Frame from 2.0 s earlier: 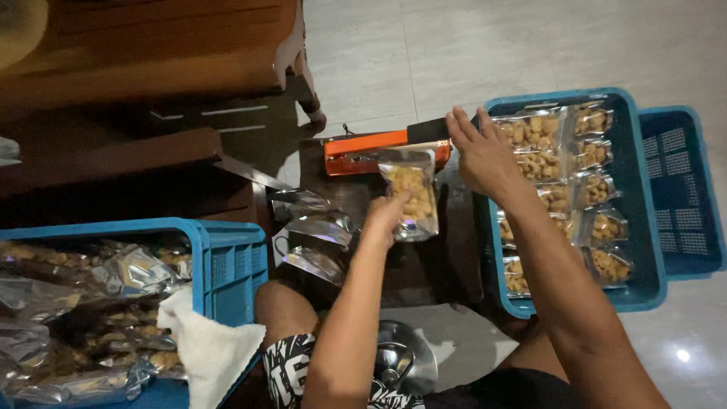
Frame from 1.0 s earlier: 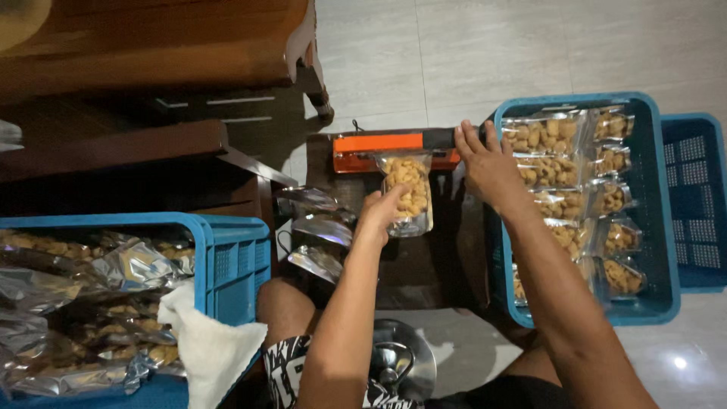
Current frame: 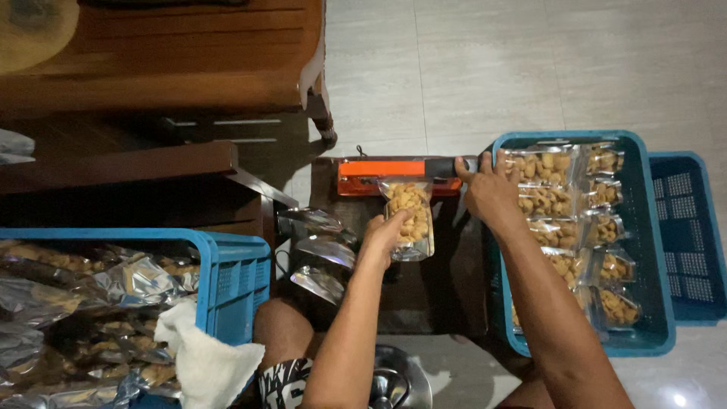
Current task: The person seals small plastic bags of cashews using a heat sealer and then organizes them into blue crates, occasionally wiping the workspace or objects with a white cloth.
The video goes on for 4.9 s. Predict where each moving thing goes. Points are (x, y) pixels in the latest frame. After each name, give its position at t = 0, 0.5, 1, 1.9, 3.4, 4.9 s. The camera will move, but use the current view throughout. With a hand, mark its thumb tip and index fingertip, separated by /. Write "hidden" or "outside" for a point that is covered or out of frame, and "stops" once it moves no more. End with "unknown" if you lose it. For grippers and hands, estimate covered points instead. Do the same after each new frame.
clear and silver bag of cashews: (408, 218) (411, 220) (430, 246) (619, 328) (625, 324) (625, 324)
clear and silver bag of cashews: hidden hidden (346, 307) (346, 307) (403, 262) (418, 223)
left hand: (410, 212)/(408, 218) (412, 213)/(410, 220) (433, 238)/(437, 242) (568, 342)/(557, 336) (391, 229)/(390, 229) (419, 223)/(416, 220)
right hand: (475, 186)/(458, 158) (477, 194)/(461, 155) (453, 232)/(466, 213) (596, 339)/(592, 306) (432, 249)/(428, 247) (482, 190)/(466, 151)

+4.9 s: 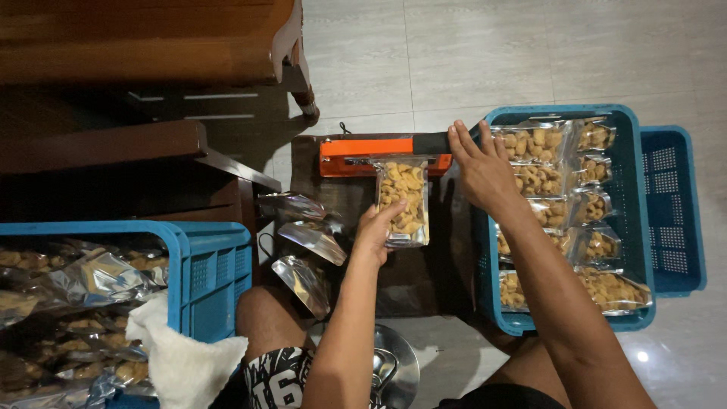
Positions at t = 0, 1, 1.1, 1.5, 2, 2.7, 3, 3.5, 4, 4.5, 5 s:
clear and silver bag of cashews: (403, 201) (399, 203) (399, 203) (398, 201) (422, 226) (436, 248) (432, 247) (446, 233) (545, 240) (578, 252) (597, 249)
left hand: (404, 203)/(401, 199) (401, 203)/(399, 202) (401, 203)/(398, 202) (399, 204)/(400, 201) (430, 256)/(423, 241) (388, 210)/(393, 206) (385, 206)/(389, 203) (410, 216)/(416, 209) (506, 247)/(501, 242) (540, 248)/(530, 243) (436, 204)/(434, 190)
right hand: (468, 168)/(453, 126) (463, 169)/(445, 132) (463, 174)/(446, 132) (460, 172)/(448, 126) (428, 229)/(428, 202) (445, 250)/(450, 217) (444, 247)/(443, 211) (458, 267)/(473, 205) (567, 266)/(563, 214) (594, 274)/(586, 226) (434, 255)/(424, 222)

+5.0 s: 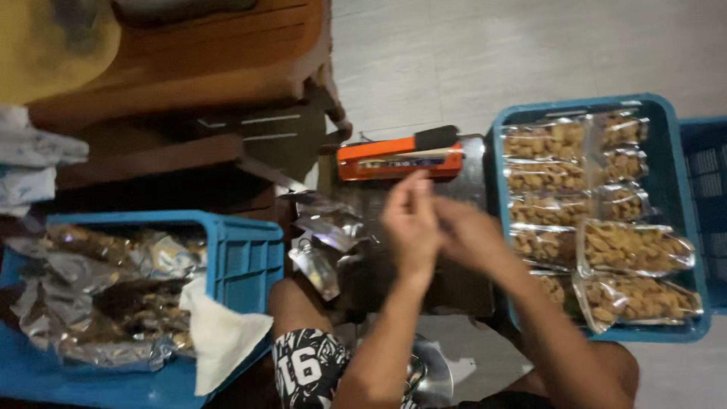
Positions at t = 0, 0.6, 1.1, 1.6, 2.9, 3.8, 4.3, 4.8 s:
clear and silver bag of cashews: (331, 231) (390, 216) (413, 204) (402, 196) (400, 194) (414, 206) (520, 183) (605, 202)
left hand: (422, 183)/(423, 174) (364, 203)/(345, 184) (412, 206)/(407, 210) (402, 184)/(404, 190) (400, 182)/(396, 189) (404, 209)/(400, 213) (493, 225)/(493, 223) (510, 215)/(505, 232)
right hand: (433, 235)/(423, 206) (422, 200)/(420, 192) (462, 154)/(460, 119) (465, 166)/(448, 128) (454, 164)/(446, 134) (420, 204)/(429, 202) (516, 207)/(539, 143) (601, 239)/(592, 172)

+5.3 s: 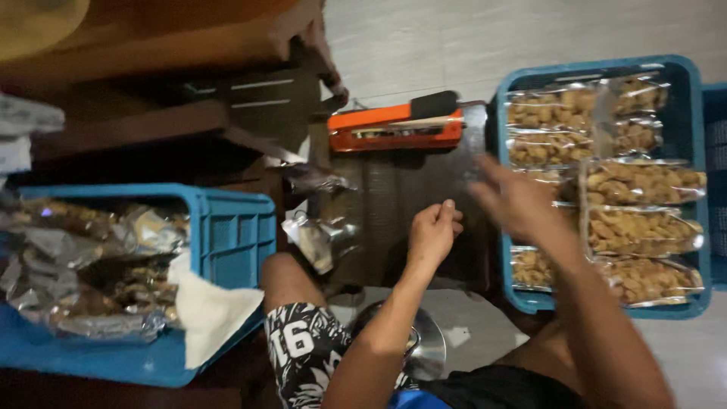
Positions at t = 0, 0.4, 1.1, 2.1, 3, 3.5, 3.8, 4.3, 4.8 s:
clear and silver bag of cashews: (318, 181) (316, 178) (430, 202) (416, 185) (410, 179) (408, 179) (408, 180) (407, 178) (410, 218)
left hand: (451, 204)/(455, 219) (401, 222)/(394, 208) (413, 214)/(367, 186) (411, 179)/(414, 186) (407, 165)/(412, 169) (409, 167)/(411, 175) (408, 167)/(409, 176) (408, 166)/(411, 172) (413, 214)/(417, 219)
right hand: (479, 191)/(488, 160) (322, 195)/(325, 154) (446, 176)/(439, 167) (470, 142)/(455, 96) (473, 155)/(454, 113) (471, 155)/(452, 113) (474, 157)/(452, 115) (470, 150)/(449, 108) (455, 188)/(448, 150)

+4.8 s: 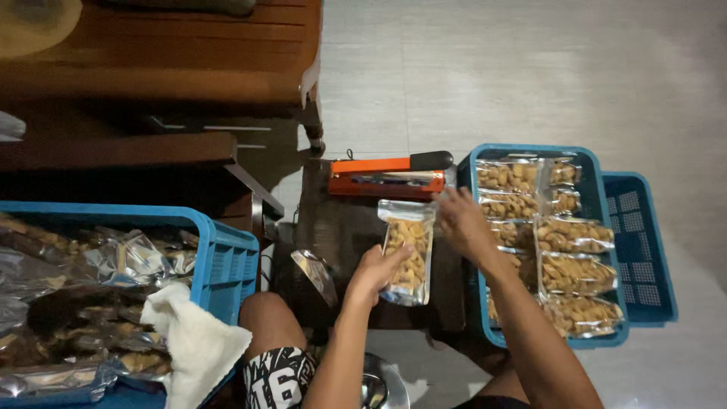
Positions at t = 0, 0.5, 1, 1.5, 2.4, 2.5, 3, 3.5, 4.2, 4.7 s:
clear and silver bag of cashews: (406, 252) (407, 278) (432, 229) (514, 194) (571, 198) stops
clear and silver bag of cashews: (316, 275) (316, 275) (316, 275) (316, 275) (316, 275) (316, 275) (316, 275) (330, 272) (386, 229) (389, 215)
left hand: (412, 248)/(410, 253) (415, 279)/(407, 279) (444, 272)/(415, 239) (503, 243)/(492, 224) (450, 238)/(454, 237) (443, 242)/(442, 232) (335, 250)/(336, 236) (294, 236)/(294, 221) (384, 231)/(388, 238) (387, 209)/(390, 217)
right hand: (440, 226)/(435, 193) (426, 243)/(416, 225) (427, 251)/(445, 203) (514, 216)/(509, 173) (541, 217)/(530, 187) (507, 229)/(496, 202) (350, 301)/(346, 254) (344, 272)/(337, 239) (450, 183)/(447, 152) (456, 198)/(451, 156)

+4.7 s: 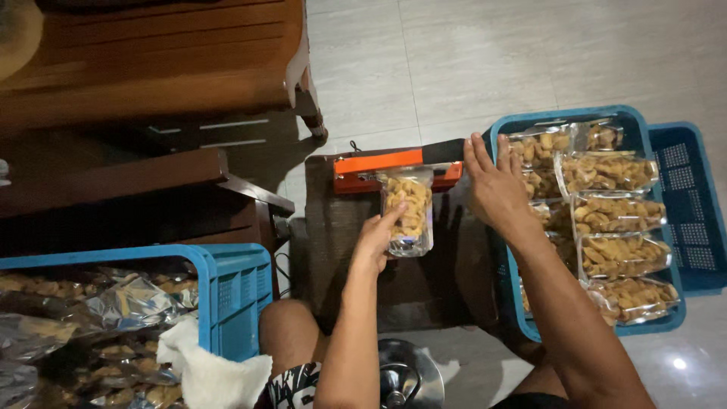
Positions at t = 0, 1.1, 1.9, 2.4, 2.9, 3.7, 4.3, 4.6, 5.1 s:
clear and silver bag of cashews: (407, 211) (404, 211) (405, 211) (401, 218) (413, 267) (419, 293) (413, 271) (438, 263) (525, 203)
left hand: (404, 206)/(408, 212) (403, 205)/(408, 209) (403, 204)/(407, 209) (399, 214)/(403, 217) (411, 268)/(419, 267) (424, 310)/(425, 301) (431, 301)/(402, 281) (458, 301)/(424, 269) (541, 254)/(530, 227)
right hand: (479, 187)/(471, 141) (472, 181)/(463, 145) (471, 180)/(462, 145) (471, 188)/(462, 141) (446, 224)/(441, 194) (437, 252)/(439, 226) (416, 284)/(440, 228) (434, 312)/(458, 226) (529, 231)/(538, 176)

